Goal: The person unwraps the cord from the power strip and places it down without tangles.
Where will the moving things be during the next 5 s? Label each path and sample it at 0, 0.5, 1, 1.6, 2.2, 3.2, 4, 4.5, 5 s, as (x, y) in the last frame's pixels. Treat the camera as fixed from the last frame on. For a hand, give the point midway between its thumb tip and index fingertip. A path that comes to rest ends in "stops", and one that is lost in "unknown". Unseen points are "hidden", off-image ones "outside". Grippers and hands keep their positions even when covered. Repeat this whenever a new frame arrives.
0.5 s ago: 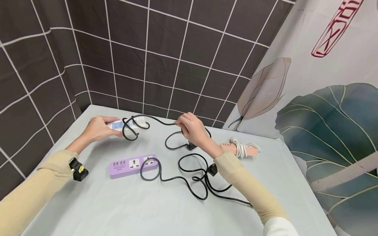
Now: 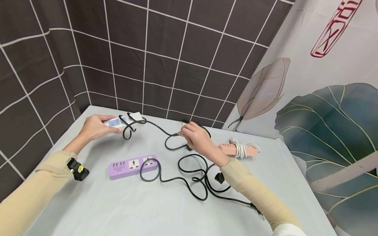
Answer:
white and blue power strip with black cord: (123, 121) (122, 117) (123, 114) (126, 111) (129, 116) (129, 124) (123, 128) (116, 121) (118, 118)
left hand: (119, 124) (118, 120) (119, 116) (121, 112) (124, 118) (123, 126) (118, 129) (111, 123) (112, 119)
right hand: (184, 133) (183, 139) (180, 137) (176, 133) (173, 126) (182, 111) (194, 108) (197, 112) (181, 134)

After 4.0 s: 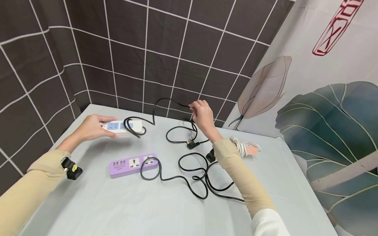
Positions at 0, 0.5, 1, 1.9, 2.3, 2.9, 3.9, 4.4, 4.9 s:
white and blue power strip with black cord: (123, 127) (116, 120) (118, 117) (126, 117) (126, 117) (129, 119) (125, 129) (117, 123) (112, 114)
left hand: (118, 128) (111, 122) (112, 118) (121, 119) (121, 119) (124, 121) (120, 129) (112, 124) (107, 117)
right hand: (194, 107) (197, 111) (181, 133) (154, 128) (159, 126) (169, 121) (180, 105) (188, 108) (195, 113)

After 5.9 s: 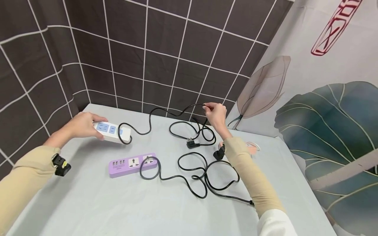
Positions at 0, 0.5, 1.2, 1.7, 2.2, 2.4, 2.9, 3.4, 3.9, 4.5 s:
white and blue power strip with black cord: (112, 131) (98, 121) (87, 120) (89, 122) (91, 123) (94, 124) (95, 122) (93, 126) stops
left hand: (107, 130) (91, 122) (82, 124) (84, 126) (87, 129) (89, 130) (93, 119) (136, 117) (171, 128) (193, 136)
right hand: (206, 104) (208, 106) (174, 126) (165, 137) (161, 141) (164, 140) (174, 136) (185, 133) (198, 134) (215, 140)

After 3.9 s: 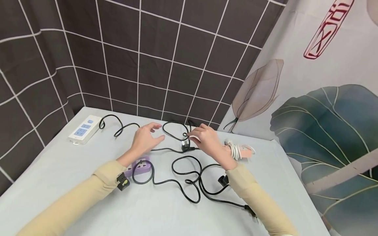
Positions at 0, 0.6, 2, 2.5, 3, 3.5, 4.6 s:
left hand: (164, 131) (187, 139) (213, 136) (222, 141) (225, 147) (224, 150) (224, 153)
right hand: (191, 136) (209, 143) (233, 135) (234, 140) (232, 142) (233, 144) (234, 146)

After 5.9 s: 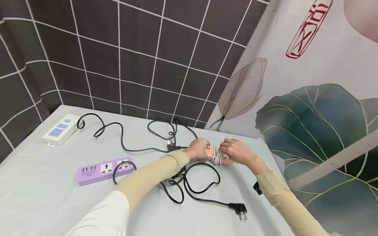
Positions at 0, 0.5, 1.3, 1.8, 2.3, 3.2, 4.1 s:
pink power strip with white cord: (216, 155) (215, 147) (214, 140) (216, 142) (217, 145) (214, 147) (211, 141)
left hand: (210, 152) (212, 149) (209, 142) (210, 143) (211, 146) (208, 147) (206, 144)
right hand: (224, 152) (228, 152) (236, 156) (238, 152) (241, 146) (245, 136) (260, 159)

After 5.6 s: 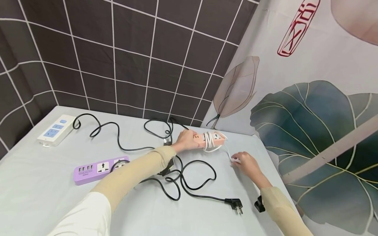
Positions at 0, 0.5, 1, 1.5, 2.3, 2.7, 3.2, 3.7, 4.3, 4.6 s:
pink power strip with white cord: (207, 140) (207, 138) (205, 137) (205, 137) (207, 139) (206, 144) (207, 146) (205, 144) (201, 139) (199, 136)
left hand: (202, 143) (201, 142) (201, 141) (201, 141) (201, 140) (200, 143) (201, 146) (200, 144) (195, 141) (193, 139)
right hand: (235, 160) (227, 142) (220, 149) (220, 150) (229, 141) (228, 138) (232, 136) (237, 137) (241, 145) (242, 148)

